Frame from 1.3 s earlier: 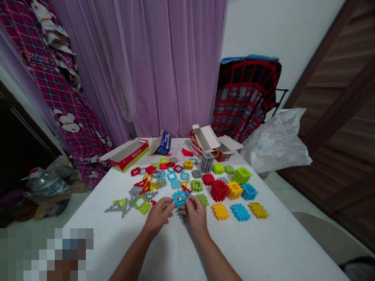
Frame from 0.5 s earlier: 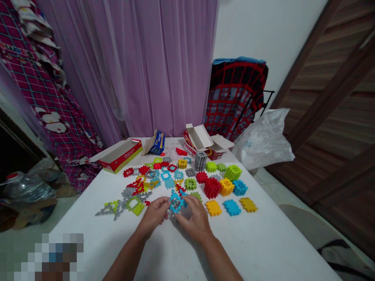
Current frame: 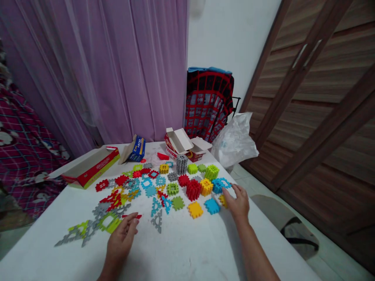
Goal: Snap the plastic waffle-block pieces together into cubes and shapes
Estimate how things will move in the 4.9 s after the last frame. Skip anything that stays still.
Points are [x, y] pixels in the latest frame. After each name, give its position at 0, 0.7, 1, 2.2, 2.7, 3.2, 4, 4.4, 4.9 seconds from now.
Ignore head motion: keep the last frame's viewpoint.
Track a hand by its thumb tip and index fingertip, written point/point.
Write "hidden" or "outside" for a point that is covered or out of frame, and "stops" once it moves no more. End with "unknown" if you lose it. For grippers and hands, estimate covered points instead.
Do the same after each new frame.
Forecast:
gray square waffle piece: [101, 210] [101, 210] [101, 210] [101, 210] [101, 210] [115, 207] [136, 202] [150, 201] [150, 199]
red triangle waffle piece: [132, 216] [133, 217] [132, 217] [133, 219] [146, 219] stops
lime green triangle waffle piece: [79, 229] [79, 229] [79, 229] [79, 229] [83, 225] hidden hidden [100, 221] [100, 221]
left hand: [137, 220]/[137, 216] [140, 221]/[138, 217] [140, 220]/[138, 217] [129, 223]/[132, 220] [118, 216]/[109, 209] [111, 205]/[105, 203] [125, 201]/[127, 200] [143, 211]/[147, 208] [147, 204]/[145, 210]
right hand: [224, 188]/[228, 184] [219, 187]/[223, 184] [219, 187]/[223, 185] [175, 187]/[171, 184] [171, 191]/[168, 189] [172, 191]/[169, 189] [158, 196]/[156, 194] [154, 200]/[154, 199] [157, 199]/[157, 198]

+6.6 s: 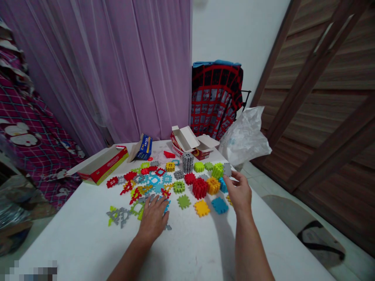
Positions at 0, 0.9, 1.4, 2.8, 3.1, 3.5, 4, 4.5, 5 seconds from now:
gray square waffle piece: [227, 169] [172, 201] [174, 195] [168, 201] stops
left hand: [165, 211]/[170, 203] [156, 218]/[159, 213] [170, 212]/[170, 199] [158, 205]/[163, 197] [161, 193]/[164, 188] [175, 178]/[174, 171] [182, 178]/[178, 172] stops
right hand: [224, 176]/[229, 173] [175, 209]/[178, 203] [176, 202]/[180, 198] [169, 206]/[173, 203] [175, 205]/[175, 211] [229, 170]/[226, 176] [232, 168]/[228, 173] stops

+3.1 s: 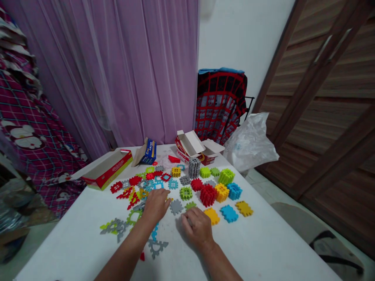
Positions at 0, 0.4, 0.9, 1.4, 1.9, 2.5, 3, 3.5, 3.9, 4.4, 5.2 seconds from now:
red triangle waffle piece: [142, 256] [142, 256] [142, 256] [142, 256] [142, 256] [142, 256] [142, 256] [142, 256] [137, 243] [143, 240] [143, 240]
gray triangle waffle piece: [156, 247] [156, 247] [156, 247] [156, 247] [156, 247] [156, 247] [156, 247] [156, 247] [153, 231] [159, 226] [159, 226]
left hand: [168, 199]/[171, 193] [182, 183]/[180, 176] [188, 183]/[184, 177] [187, 185]/[183, 178] [186, 185]/[183, 178] [147, 192]/[148, 189] [132, 218]/[135, 210] [127, 230]/[121, 218] [143, 240]/[130, 220] [131, 224]/[135, 216] [138, 210]/[142, 210]
right hand: [185, 212]/[184, 219] [241, 177]/[238, 182] [244, 174]/[239, 179] [242, 174]/[238, 179] [242, 173]/[238, 180] [238, 173]/[234, 179] [177, 210]/[178, 219] [172, 236]/[175, 246] [159, 248]/[151, 244] [165, 238]/[157, 239] [167, 236]/[160, 238]

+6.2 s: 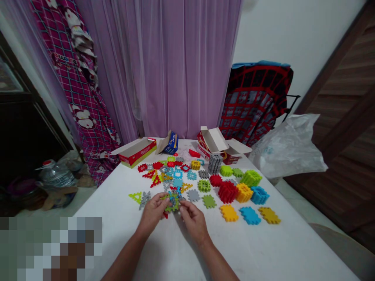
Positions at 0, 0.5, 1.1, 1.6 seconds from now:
lime green square frame piece: [173, 203] [179, 202] [175, 208] [180, 205]
right hand: [179, 207]/[178, 202] [185, 207]/[183, 205] [187, 212]/[179, 208] [186, 205]/[186, 200]

